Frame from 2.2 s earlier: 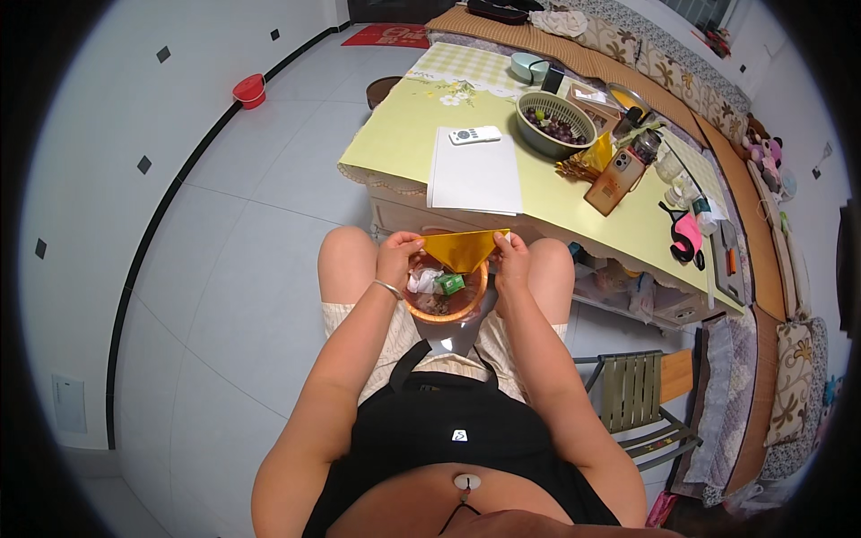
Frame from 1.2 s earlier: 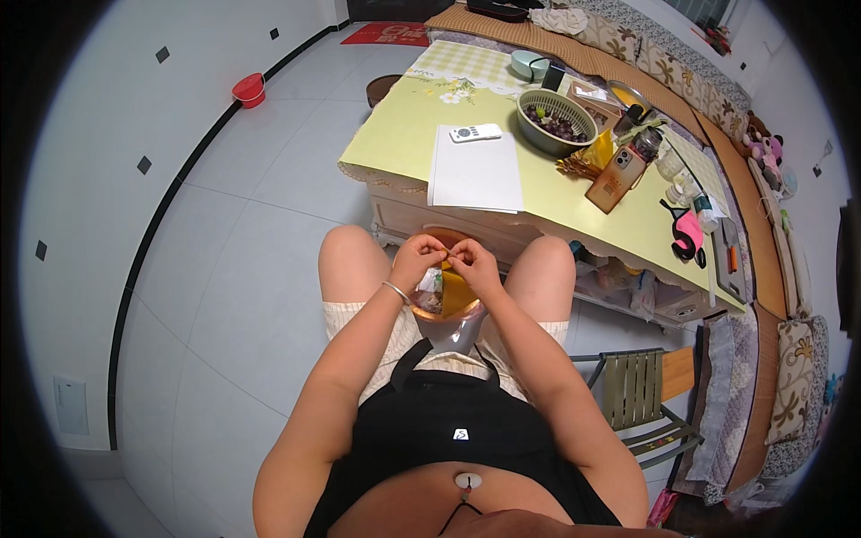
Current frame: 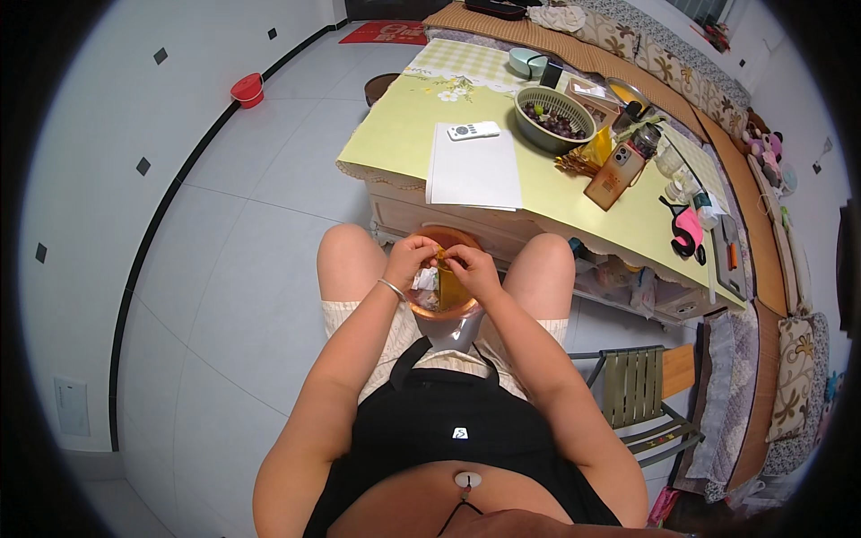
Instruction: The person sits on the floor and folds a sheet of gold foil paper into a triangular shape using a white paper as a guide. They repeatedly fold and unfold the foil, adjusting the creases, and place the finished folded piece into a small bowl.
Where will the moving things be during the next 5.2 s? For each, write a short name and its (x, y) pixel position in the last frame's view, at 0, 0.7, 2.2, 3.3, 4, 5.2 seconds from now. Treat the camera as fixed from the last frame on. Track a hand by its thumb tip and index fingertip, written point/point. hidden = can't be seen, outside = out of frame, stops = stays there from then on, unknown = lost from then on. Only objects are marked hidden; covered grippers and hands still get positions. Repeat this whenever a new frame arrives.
gold foil triangle: (451, 285) (453, 284) (450, 270) (434, 237) (420, 235) (436, 285)
left hand: (435, 246)/(436, 247) (442, 252)/(443, 251) (439, 244)/(434, 231) (423, 239)/(434, 226) (405, 225)/(407, 223) (441, 258)/(443, 255)
right hand: (447, 261)/(447, 255) (450, 255)/(451, 253) (468, 242)/(470, 244) (471, 241)/(465, 237) (454, 259)/(453, 261) (451, 254)/(450, 251)

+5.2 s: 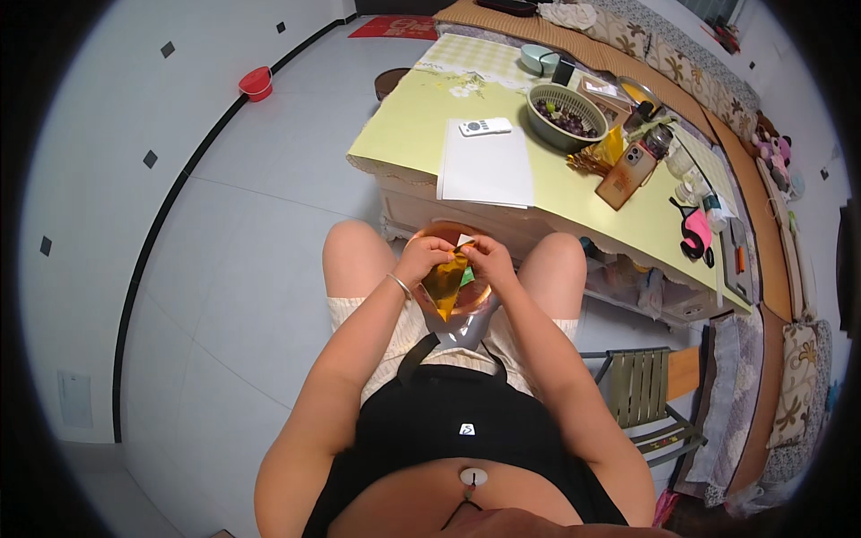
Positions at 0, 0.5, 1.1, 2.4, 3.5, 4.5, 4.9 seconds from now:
gold foil triangle: (445, 282) (445, 285) (443, 287) (445, 286) (444, 254) (442, 238) (449, 239)
left hand: (450, 255)/(452, 252) (454, 255)/(456, 257) (452, 256)/(454, 259) (457, 259)/(456, 259) (421, 225)/(423, 224) (407, 224)/(406, 222) (413, 223)/(411, 223)
right hand: (461, 251)/(460, 248) (469, 254)/(466, 248) (466, 257)/(466, 254) (464, 255)/(464, 258) (460, 253)/(455, 257) (477, 241)/(466, 244) (482, 238)/(477, 240)

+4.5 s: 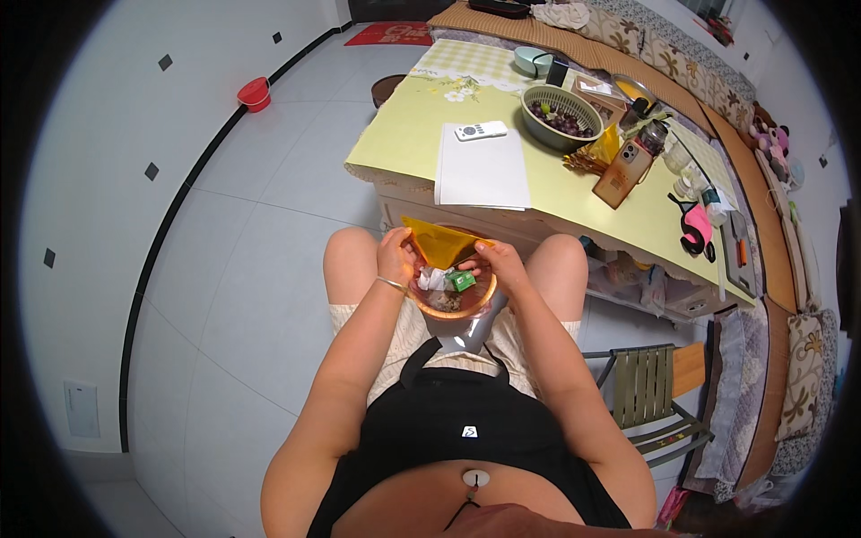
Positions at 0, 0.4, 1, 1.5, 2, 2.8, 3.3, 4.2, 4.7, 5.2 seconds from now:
gold foil triangle: (440, 242) (447, 243) (453, 245) (475, 252) (548, 172) (602, 143) stops
left hand: (406, 230)/(405, 227) (412, 228)/(410, 229) (417, 232)/(413, 230) (434, 251)/(435, 248) (497, 175)/(497, 175) (580, 145)/(579, 148) (587, 157)/(578, 162) (460, 213)/(460, 196) (466, 210)/(468, 185) (462, 209)/(465, 185)
right hand: (476, 245)/(466, 247) (481, 241)/(477, 243) (488, 237)/(482, 241) (506, 235)/(504, 233) (527, 227)/(511, 229) (524, 236)/(515, 237) (526, 237)/(517, 236) (509, 212)/(500, 212) (503, 162)/(496, 163) (503, 162)/(499, 165)

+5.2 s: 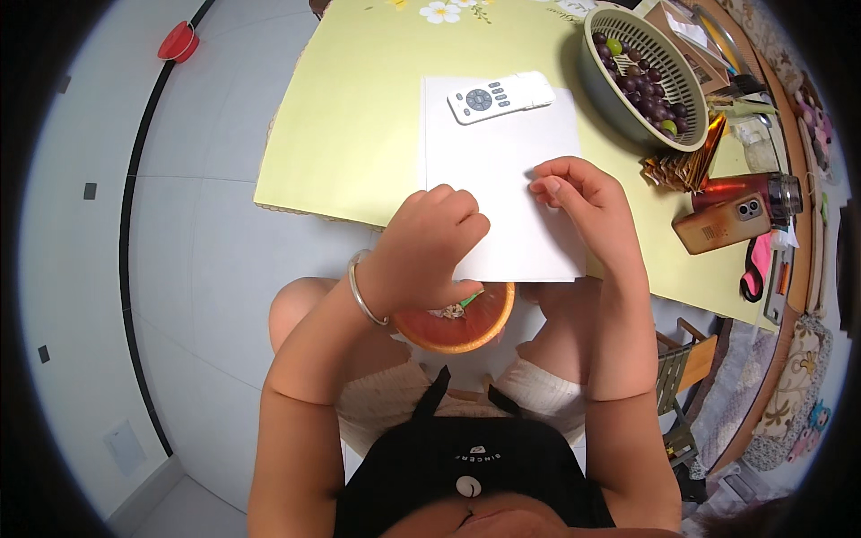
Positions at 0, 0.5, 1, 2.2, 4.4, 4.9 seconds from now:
white-backed gold foil sheet: (500, 186) (503, 190) (508, 209) (505, 158) (494, 159) (494, 158)
left hand: (470, 280)/(474, 238) (453, 262)/(464, 246) (451, 229)/(449, 220) (442, 173)/(437, 143) (439, 165)/(417, 121) (437, 171)/(422, 137)
right hand: (547, 180)/(537, 175) (541, 180)/(533, 175) (558, 179)/(545, 181) (569, 166)/(578, 172) (561, 171)/(572, 139) (563, 167)/(574, 140)

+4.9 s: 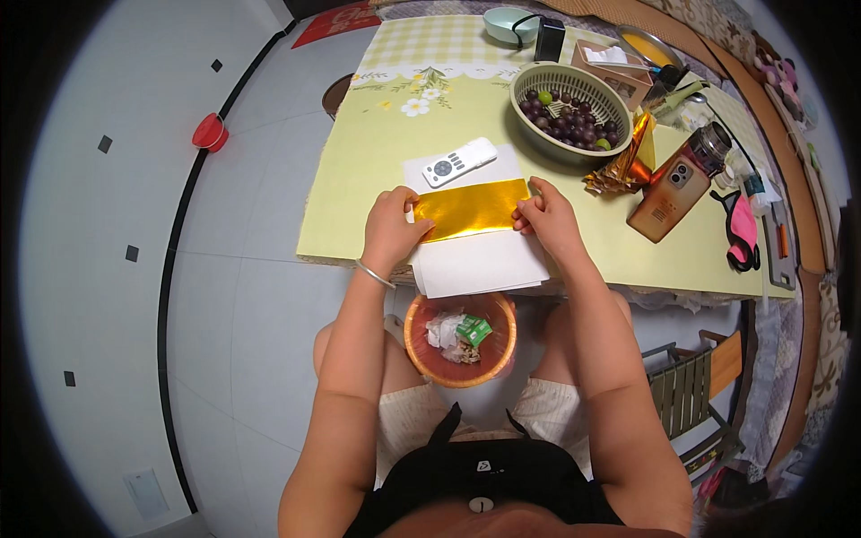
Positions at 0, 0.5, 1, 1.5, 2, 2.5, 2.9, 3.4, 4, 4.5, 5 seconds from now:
white-backed gold foil sheet: (471, 210) (473, 209) (471, 208) (470, 210) (465, 214) (465, 215) (470, 219) (475, 224) (475, 226) (483, 223) (472, 224)
left hand: (428, 225)/(414, 202) (428, 221)/(418, 206) (416, 218)/(413, 200) (413, 209)/(415, 212) (412, 212)/(413, 216) (413, 212)/(413, 214) (415, 219)/(414, 224) (420, 236)/(410, 238) (420, 238)/(412, 241) (448, 239)/(473, 224) (420, 247)/(430, 225)
right hand: (520, 203)/(530, 181) (520, 202)/(528, 181) (523, 196)/(522, 185) (529, 189)/(528, 197) (523, 191)/(513, 196) (521, 200)/(516, 200) (528, 204)/(530, 214) (528, 213)/(535, 226) (529, 217)/(535, 225) (517, 217)/(518, 197) (484, 273)/(492, 216)

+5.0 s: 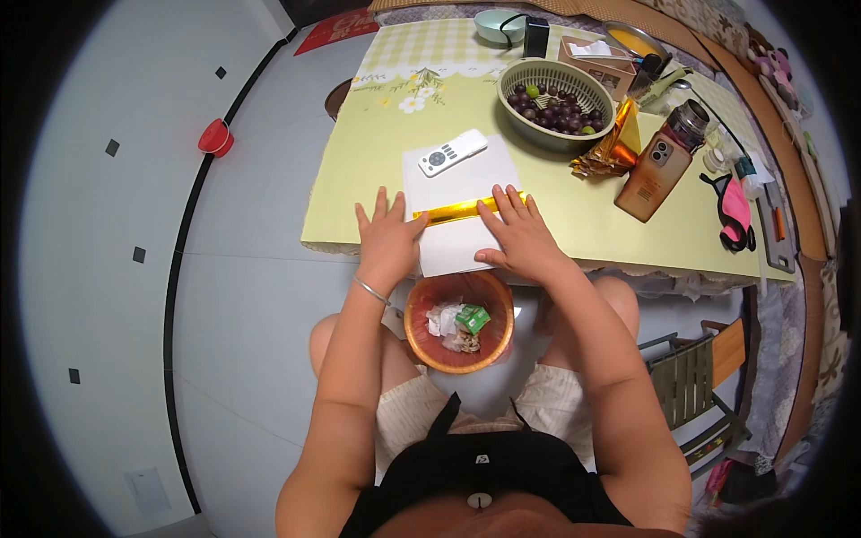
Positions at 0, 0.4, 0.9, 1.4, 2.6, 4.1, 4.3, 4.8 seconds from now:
white-backed gold foil sheet: (465, 210) (478, 208) (465, 206) (482, 204) (473, 188) (469, 225) stops
left hand: (417, 232)/(426, 212) (502, 250)/(472, 196) (463, 252)/(416, 210) (492, 243)/(477, 206) (432, 191)/(442, 187) (444, 257)/(443, 251) (446, 252)/(444, 246) (441, 234)/(436, 235)
right hand: (478, 256)/(484, 202) (481, 256)/(478, 201) (490, 251)/(510, 192) (525, 187)/(519, 186) (498, 184)/(507, 154) (509, 259)/(507, 253) (505, 249)/(506, 244) (503, 217)/(513, 215)

